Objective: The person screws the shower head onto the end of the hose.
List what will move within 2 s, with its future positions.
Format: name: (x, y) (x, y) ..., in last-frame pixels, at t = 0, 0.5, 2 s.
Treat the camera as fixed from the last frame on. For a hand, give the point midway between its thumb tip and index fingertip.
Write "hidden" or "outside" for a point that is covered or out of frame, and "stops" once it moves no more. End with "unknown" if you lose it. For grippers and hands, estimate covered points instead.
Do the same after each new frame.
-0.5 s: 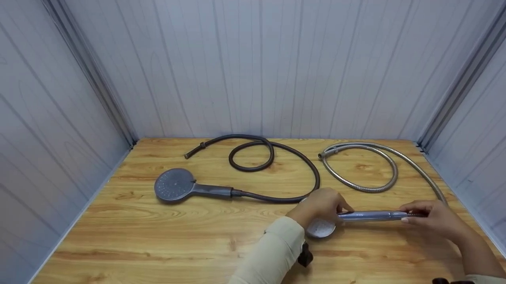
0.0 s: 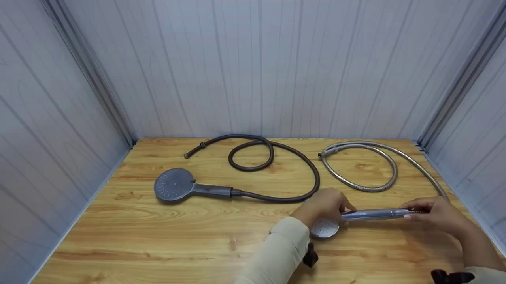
chrome shower head: (351, 216) (353, 213) (350, 206)
left hand: (349, 217) (351, 215) (348, 204)
right hand: (400, 211) (400, 209) (394, 202)

